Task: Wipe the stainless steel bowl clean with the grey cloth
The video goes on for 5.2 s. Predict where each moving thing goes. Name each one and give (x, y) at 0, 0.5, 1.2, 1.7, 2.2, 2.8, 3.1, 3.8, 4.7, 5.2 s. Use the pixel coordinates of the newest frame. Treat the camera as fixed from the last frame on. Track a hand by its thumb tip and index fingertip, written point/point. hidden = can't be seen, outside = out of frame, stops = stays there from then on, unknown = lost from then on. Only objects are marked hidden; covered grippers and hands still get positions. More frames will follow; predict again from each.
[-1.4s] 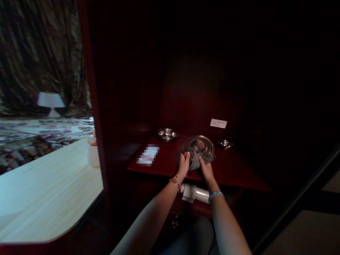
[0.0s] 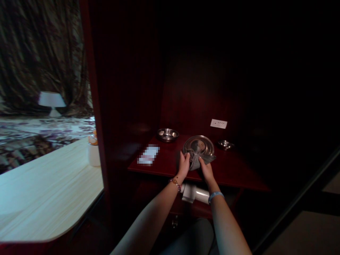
left hand: (189, 153)/(187, 150) (194, 154)/(192, 152) (194, 156)/(191, 151) (190, 154)/(187, 149) (186, 151)/(188, 152) (193, 156)/(191, 151) (196, 157)/(197, 160) (190, 154)/(192, 158) (195, 156)/(195, 156) (188, 152)/(185, 147)

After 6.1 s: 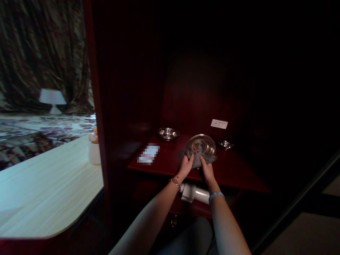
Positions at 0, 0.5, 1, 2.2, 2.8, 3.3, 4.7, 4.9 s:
left hand: (194, 155)/(194, 153) (187, 151)/(187, 151) (198, 156)/(196, 156) (196, 155)/(194, 153) (189, 151)/(189, 150) (192, 153)/(191, 150) (194, 154)/(192, 155) (194, 154)/(193, 156)

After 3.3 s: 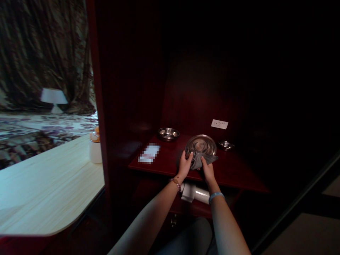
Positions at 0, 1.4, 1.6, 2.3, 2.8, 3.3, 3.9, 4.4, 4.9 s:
left hand: (192, 153)/(191, 150) (194, 155)/(193, 155) (194, 154)/(193, 156) (192, 154)/(193, 157) (191, 154)/(192, 157) (190, 153)/(190, 155) (191, 156)/(191, 156) (193, 156)/(191, 156) (194, 156)/(193, 160)

